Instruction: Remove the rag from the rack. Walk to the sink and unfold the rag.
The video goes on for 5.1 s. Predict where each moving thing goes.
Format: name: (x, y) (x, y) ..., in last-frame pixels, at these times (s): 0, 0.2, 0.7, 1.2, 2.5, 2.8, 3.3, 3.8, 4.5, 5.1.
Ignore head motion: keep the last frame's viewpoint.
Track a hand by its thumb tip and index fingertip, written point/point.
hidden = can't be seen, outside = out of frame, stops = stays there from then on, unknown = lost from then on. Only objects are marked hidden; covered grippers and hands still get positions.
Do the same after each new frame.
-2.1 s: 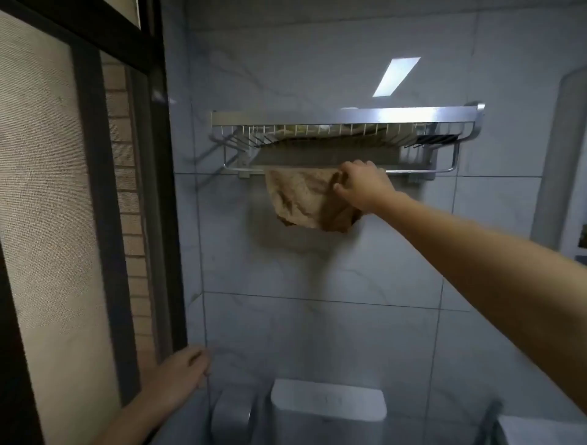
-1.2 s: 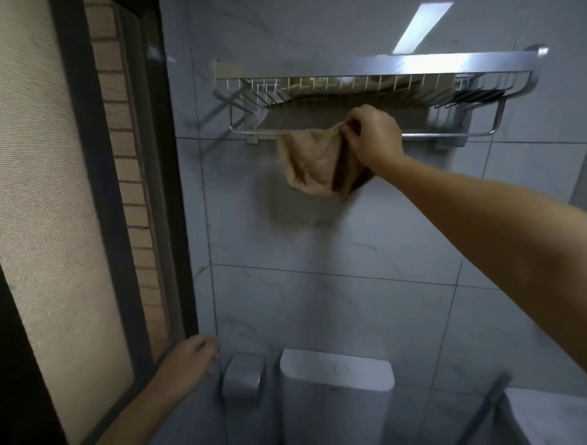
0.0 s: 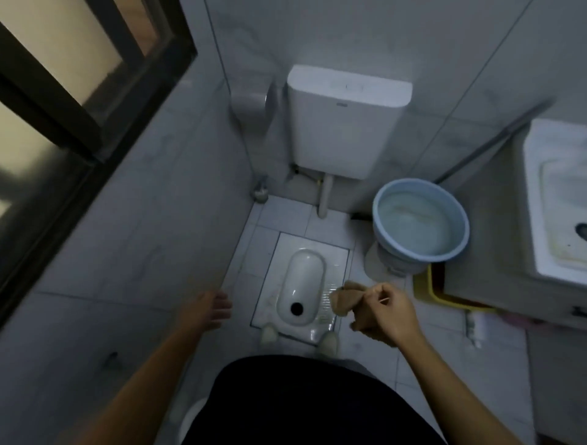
brown rag: (358, 309) (377, 349) (394, 432) outside outside outside outside outside outside outside
left hand: (214, 294)/(226, 303) (209, 311)/(221, 320) (274, 309)/(271, 322) (391, 402)/(378, 407) outside outside outside outside (560, 208)/(547, 212) outside
right hand: (369, 295)/(369, 302) (387, 323)/(385, 328) outside outside outside outside outside outside outside outside

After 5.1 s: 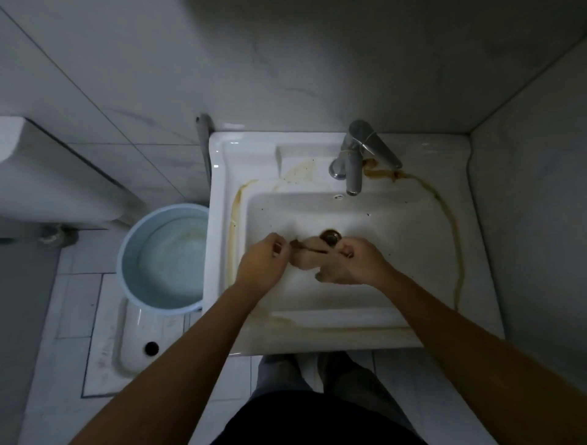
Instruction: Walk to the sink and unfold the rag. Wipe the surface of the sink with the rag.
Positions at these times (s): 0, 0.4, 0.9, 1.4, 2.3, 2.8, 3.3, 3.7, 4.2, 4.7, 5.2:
brown rag: (323, 260) (330, 270) (334, 265) (373, 226) (350, 263) (340, 253) (338, 253) (305, 247) (305, 250) (330, 247) (319, 228)
left hand: (287, 243)/(286, 248) (300, 247)/(293, 243) (301, 241)/(300, 239) (312, 202)/(311, 204) (291, 267)/(294, 270) (305, 258)/(299, 248) (305, 272)/(301, 268) (277, 253)/(275, 250) (277, 259)/(277, 254) (272, 257)/(271, 251) (225, 246)/(215, 230)
right hand: (338, 259)/(337, 262) (339, 240)/(337, 237) (341, 251)/(347, 245) (415, 219)/(440, 221) (402, 269)/(399, 272) (382, 259)/(393, 257) (379, 257)/(377, 257) (302, 249)/(305, 240) (315, 251)/(326, 257) (330, 244)/(327, 239) (324, 225)/(322, 223)

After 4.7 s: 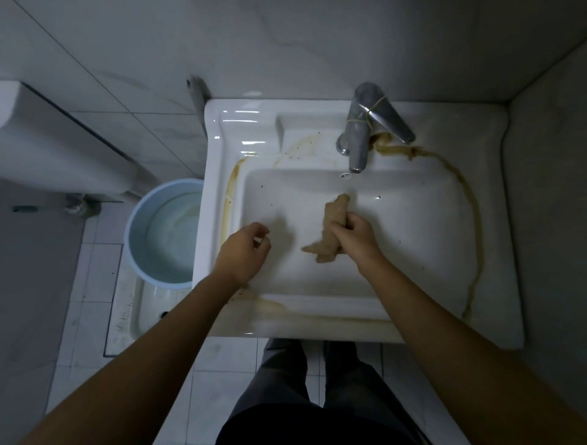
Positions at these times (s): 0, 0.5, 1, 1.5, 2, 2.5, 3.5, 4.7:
brown rag: (330, 230) (317, 208) (283, 139) (286, 153) (284, 145) (237, 155) (300, 144) (226, 210)
left hand: (266, 237)/(267, 231) (216, 223)/(207, 205) (226, 233)/(214, 209) (225, 233)/(213, 208) (225, 234)/(213, 208) (224, 233)/(212, 207) (224, 233)/(214, 208) (210, 301)/(203, 272)
right hand: (331, 227)/(327, 221) (321, 205)/(320, 203) (281, 152)/(288, 156) (292, 171)/(299, 148) (275, 169)/(283, 144) (244, 180)/(236, 162) (301, 163)/(302, 143) (234, 217)/(228, 194)

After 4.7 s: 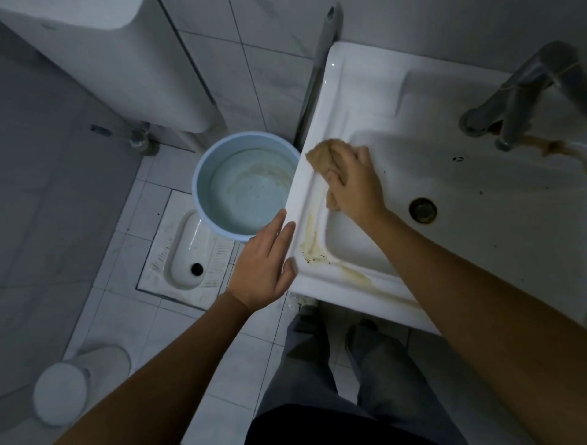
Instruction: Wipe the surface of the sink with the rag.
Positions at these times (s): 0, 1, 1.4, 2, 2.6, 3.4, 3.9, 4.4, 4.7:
brown rag: (326, 165) (313, 246) (346, 260) (337, 259) (401, 278) (466, 311) (506, 324) (584, 311) outside
left hand: (292, 256)/(288, 225) (293, 286)/(287, 257) (294, 284)/(288, 257) (293, 283)/(288, 256) (317, 283)/(313, 255) (362, 302)/(355, 276) (440, 314)/(425, 288) (433, 309)/(422, 290) (434, 307)/(425, 289)
right hand: (332, 175)/(332, 149) (321, 264)/(314, 240) (358, 272)/(351, 253) (354, 273)/(337, 252) (409, 305)/(402, 278) (457, 336)/(455, 313) (491, 344)/(490, 321) (571, 334)/(565, 312) (572, 305)/(572, 281)

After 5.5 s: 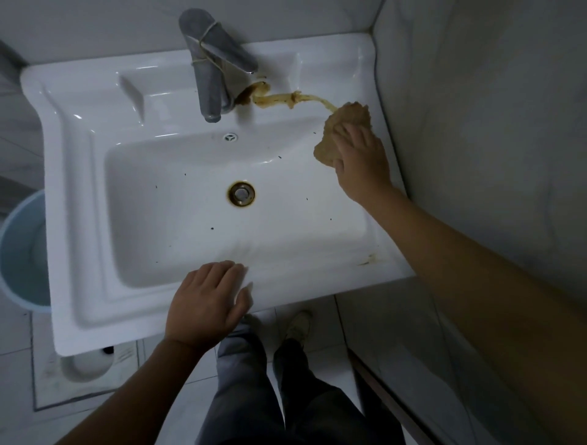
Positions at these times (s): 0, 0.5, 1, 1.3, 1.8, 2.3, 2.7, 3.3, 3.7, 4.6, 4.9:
brown rag: (340, 129) (299, 97) (252, 104) (273, 98) (256, 113) (254, 104) (316, 104) (325, 102) (343, 158) (301, 252) (363, 231)
right hand: (343, 160)/(338, 134) (305, 124)/(296, 96) (258, 132)/(245, 102) (275, 120)/(271, 90) (273, 128)/(259, 106) (261, 125)/(259, 94) (332, 133)/(324, 105) (336, 139)/(332, 97) (355, 187)/(349, 163) (307, 265)/(316, 251) (362, 255)/(370, 231)

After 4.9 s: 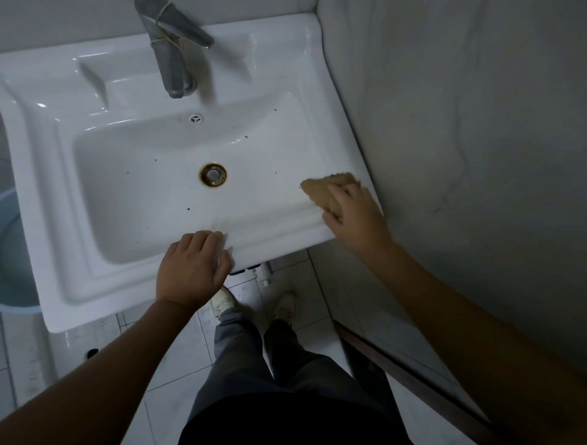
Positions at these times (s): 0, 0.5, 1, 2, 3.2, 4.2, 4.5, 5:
brown rag: (327, 190) (305, 208) (324, 193) (240, 81) (311, 180) (115, 274) (88, 202) (51, 140)
left hand: (223, 252)/(216, 240) (224, 252)/(216, 240) (225, 252)/(218, 240) (227, 249)/(221, 239) (225, 252)/(217, 240) (104, 284)/(96, 264) (79, 258)/(58, 234) (81, 256)/(64, 237)
right hand: (328, 210)/(333, 190) (319, 217)/(315, 203) (343, 203)/(332, 188) (254, 84)/(250, 67) (322, 192)/(321, 178) (131, 285)/(120, 260) (103, 210)/(98, 191) (73, 150)/(58, 131)

